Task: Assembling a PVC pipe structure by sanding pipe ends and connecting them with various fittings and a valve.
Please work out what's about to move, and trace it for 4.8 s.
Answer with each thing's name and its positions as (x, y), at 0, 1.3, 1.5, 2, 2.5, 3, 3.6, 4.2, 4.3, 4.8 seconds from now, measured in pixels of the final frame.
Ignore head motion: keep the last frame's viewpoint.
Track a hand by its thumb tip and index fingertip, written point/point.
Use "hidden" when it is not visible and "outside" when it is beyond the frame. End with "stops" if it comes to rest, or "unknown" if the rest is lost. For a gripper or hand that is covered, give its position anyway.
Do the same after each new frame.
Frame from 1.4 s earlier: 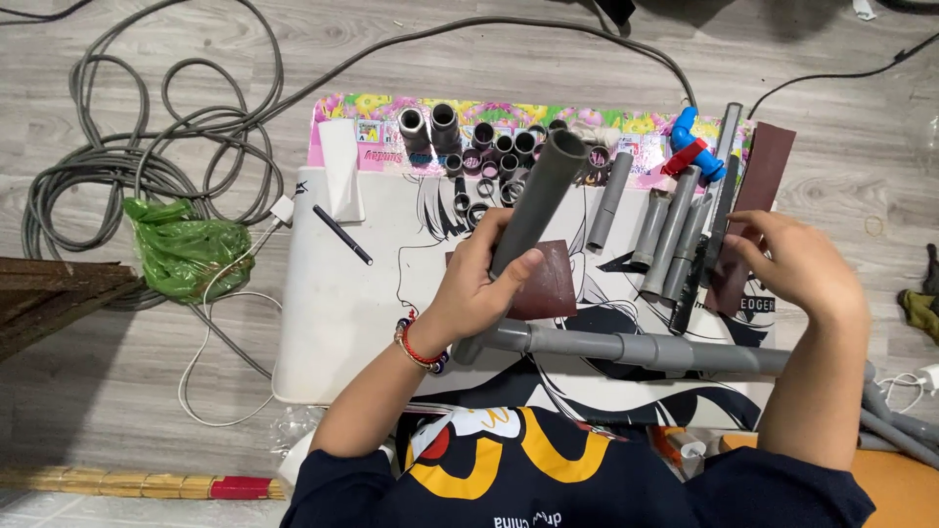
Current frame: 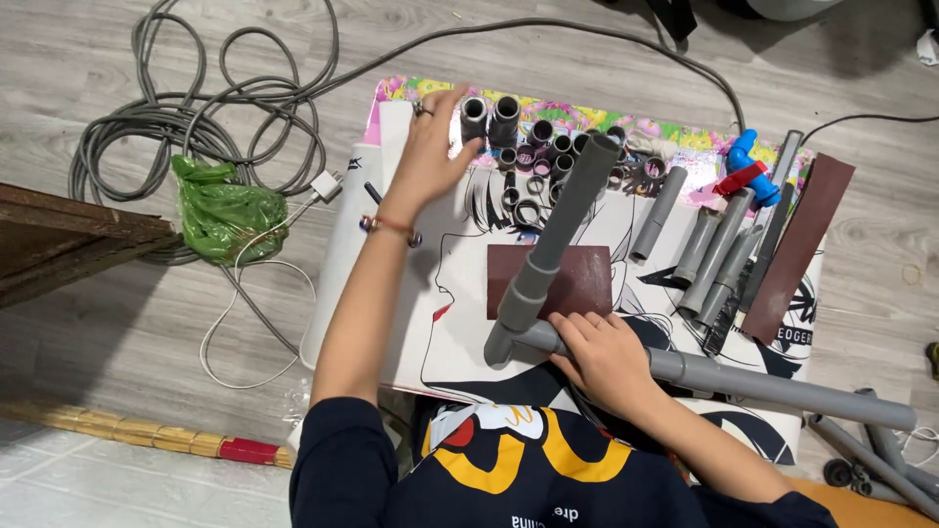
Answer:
gray PVC pipe assembly with tee joint: (514, 323) (511, 334) (513, 333) (517, 331) (523, 325) (521, 326) (522, 331) (527, 340) (527, 341) (533, 346)
gray threaded PVC adapter: (474, 122) (610, 186) (612, 178) (613, 180) (595, 151) (599, 147) (604, 156) (607, 165) (614, 177) (604, 175)
blue tap valve with red handle: (747, 170) (747, 170) (747, 170) (747, 170) (747, 170) (739, 167) (774, 78) (680, 63) (673, 67) (641, 74)
left hand: (474, 144)/(466, 85) (582, 203)/(625, 174) (582, 184)/(639, 176) (658, 218)/(666, 195) (596, 193)/(604, 183) (595, 186)/(618, 163) (599, 198)/(613, 179) (614, 208)/(619, 183) (616, 215)/(628, 190) (609, 209)/(612, 195)
right hand: (553, 353)/(554, 315) (543, 357)/(544, 327) (545, 353)/(545, 324) (547, 359)/(547, 328) (690, 271)/(682, 234) (760, 200)/(760, 180) (721, 104)/(706, 83) (627, 104)/(633, 73) (637, 125)/(643, 68) (644, 96)/(585, 77)

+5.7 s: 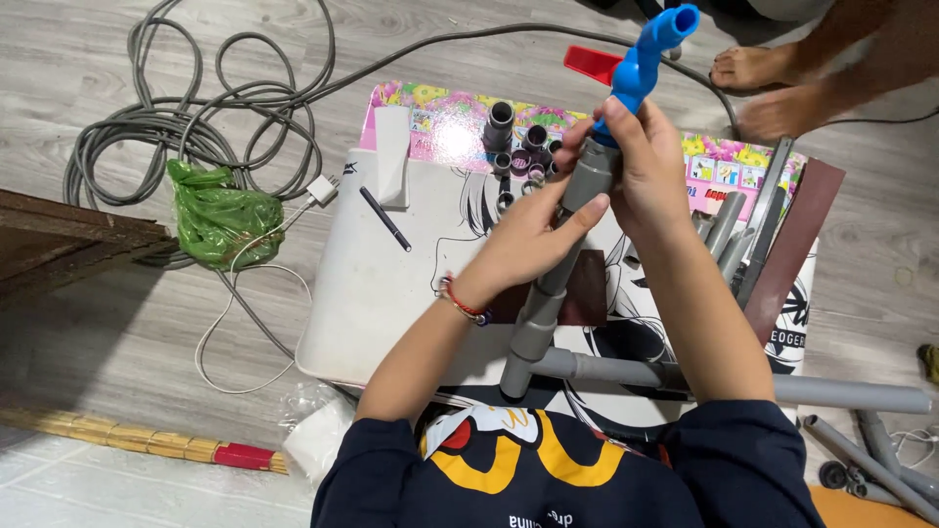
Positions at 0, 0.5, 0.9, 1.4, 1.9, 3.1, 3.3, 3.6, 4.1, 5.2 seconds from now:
gray threaded PVC adapter: (593, 173) (595, 171) (583, 167) (584, 164) hidden (554, 172) hidden hidden hidden hidden
blue tap valve with red handle: (634, 73) (635, 62) (614, 80) (613, 78) (642, 47) (576, 99) (604, 83) (618, 98) (610, 85) (625, 124)
left hand: (598, 205)/(595, 200) (652, 78)/(616, 55) (591, 82)/(612, 38) (611, 121)/(616, 35) (666, 93)/outside outside/(579, 42) (666, 103)/(588, 11) (591, 103)/(601, 85) (616, 103)/(605, 13) (619, 99)/(596, 92)
right hand: (613, 106)/(605, 112) (577, 134)/(603, 91) (563, 181)/(585, 116) (556, 177)/(587, 120) (555, 173)/(573, 122) (532, 183)/(553, 137) (537, 184)/(568, 134) (537, 184)/(562, 130) (547, 180)/(557, 119) (544, 195)/(568, 151)

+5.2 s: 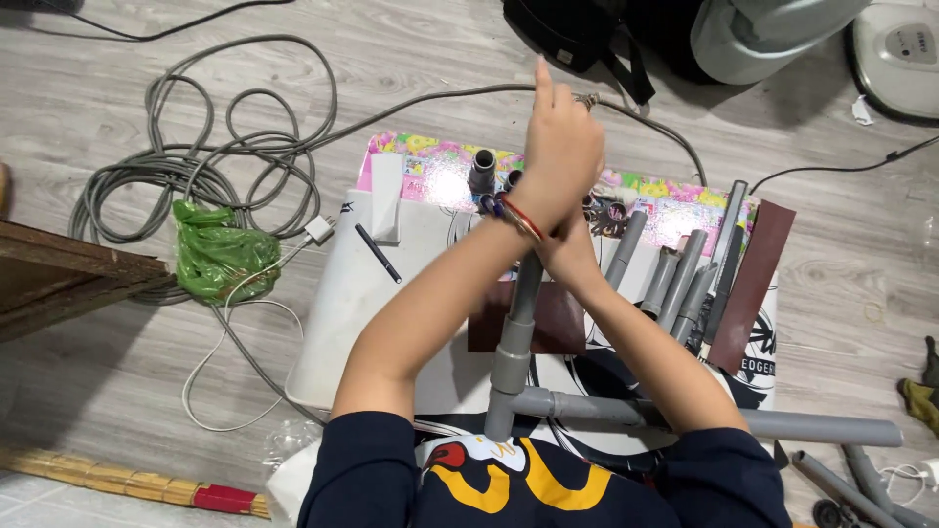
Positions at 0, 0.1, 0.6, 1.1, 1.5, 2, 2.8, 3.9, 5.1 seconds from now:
blue tap valve with red handle: (589, 156) (591, 159) (555, 152) (566, 154) (549, 148) (528, 152) (538, 158) (570, 157) (572, 167)
left hand: (591, 138)/(570, 132) (590, 146)/(583, 130) (586, 134)/(580, 107) (591, 151)/(568, 151) (584, 159)/(562, 132) (576, 145)/(574, 121) (548, 132)/(548, 129) (618, 152)/(582, 167) (562, 163)/(564, 137)
right hand: (526, 221)/(547, 182) (524, 218)/(546, 183) (514, 224)/(533, 192) (519, 225)/(529, 193) (511, 225)/(522, 201) (523, 232)/(521, 226) (506, 242)/(505, 228) (533, 220)/(517, 217) (517, 226)/(511, 214)

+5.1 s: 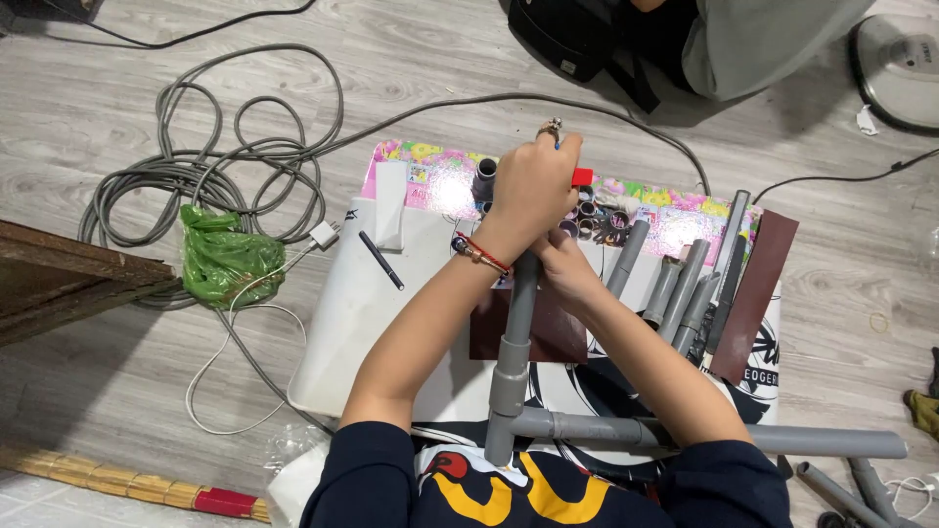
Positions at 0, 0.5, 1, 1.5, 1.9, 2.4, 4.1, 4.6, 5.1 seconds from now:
gray PVC pipe assembly with tee joint: (508, 399) (508, 397) (511, 401) (562, 388) (506, 393) (414, 237) (341, 169) (371, 167) (253, 97)
gray threaded PVC adapter: hidden (533, 236) (534, 242) (538, 190) (500, 164) hidden hidden hidden hidden
blue tap valve with red handle: (575, 177) (563, 175) (544, 181) (532, 113) (498, 81) hidden hidden hidden (897, 88)
left hand: (565, 174)/(568, 148) (557, 175)/(571, 165) (544, 232)/(548, 214) (546, 157)/(548, 142) (489, 121)/(533, 91) (420, 176)/(488, 142) (328, 219)/(394, 164) (381, 203)/(443, 147) (322, 119)/(277, 31)
right hand: (521, 235)/(515, 223) (506, 254)/(508, 231) (544, 299)/(552, 258) (669, 429)/(670, 361) (719, 412)/(721, 352) (639, 371)/(659, 329) unknown

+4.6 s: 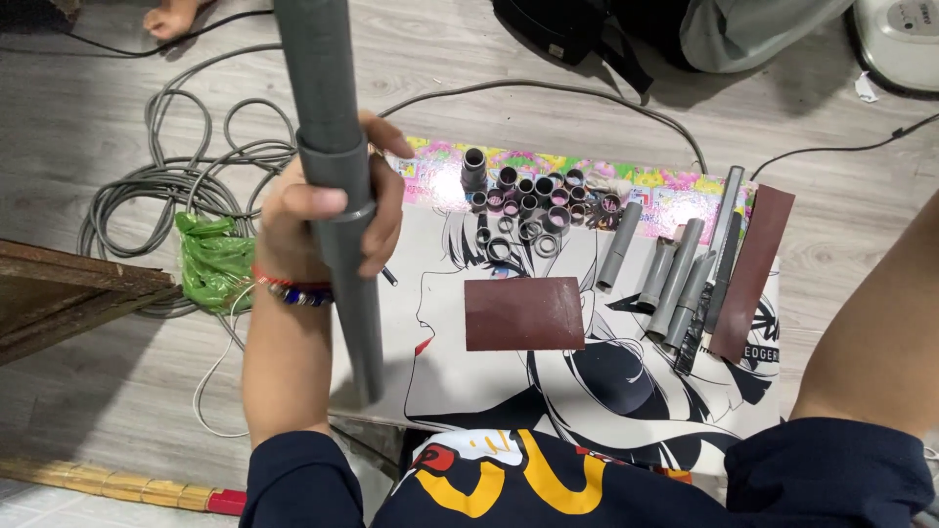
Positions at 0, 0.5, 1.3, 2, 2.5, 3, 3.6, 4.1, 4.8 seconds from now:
gray PVC pipe assembly with tee joint: (332, 161) (209, 98) (290, 206) (276, 254) (290, 259) (310, 281) (248, 260) (245, 230) (159, 237)
gray threaded PVC adapter: hidden hidden (497, 239) (499, 274) (510, 271) (516, 282) (459, 257) (453, 229) (361, 148)
blue tap valve with red handle: hidden (879, 49) (561, 254) (572, 285) (583, 278) (584, 287) (557, 261) (543, 231) (452, 110)
left hand: (344, 196)/(405, 138) (283, 117)/(225, 31) (315, 251)/(298, 239) (275, 243)/(257, 264) (286, 245)/(268, 284) (288, 254)/(279, 284) (231, 238)/(218, 256) (226, 220)/(220, 236) (190, 241)/(150, 238)

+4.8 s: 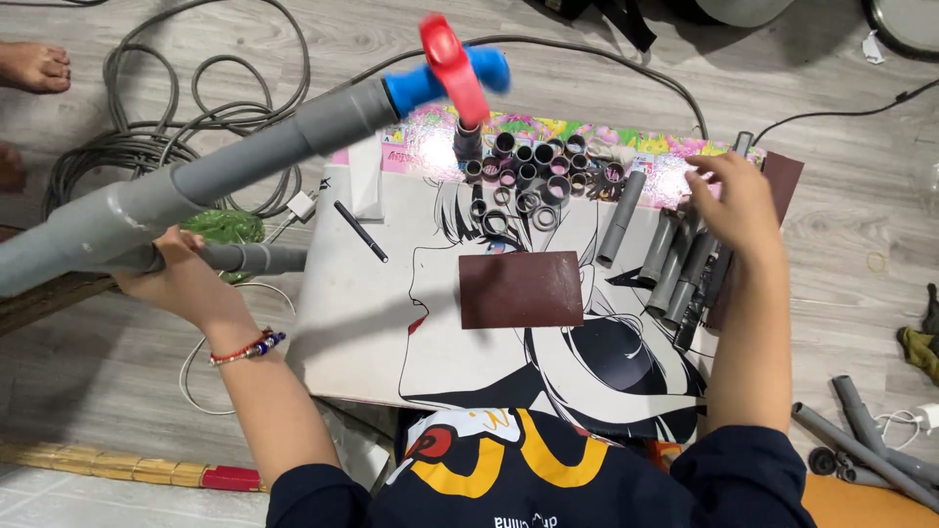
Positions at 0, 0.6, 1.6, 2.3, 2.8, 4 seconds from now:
gray PVC pipe assembly with tee joint: (125, 220) (203, 237) (194, 255) (320, 232) (305, 248) (315, 301)
gray PVC reducer fitting: (468, 141) (468, 141) (470, 184) (496, 213) (468, 142) (476, 140)
left hand: (160, 224)/(114, 221) (288, 268)/(279, 256) (316, 255)/(281, 247) (377, 245)/(362, 272) (371, 257)/(354, 244) (407, 294)/(401, 265)
right hand: (692, 181)/(691, 163) (737, 208)/(731, 193) (471, 212)/(502, 169) (499, 230)/(529, 199) (475, 151)/(462, 121) (724, 261)/(731, 262)

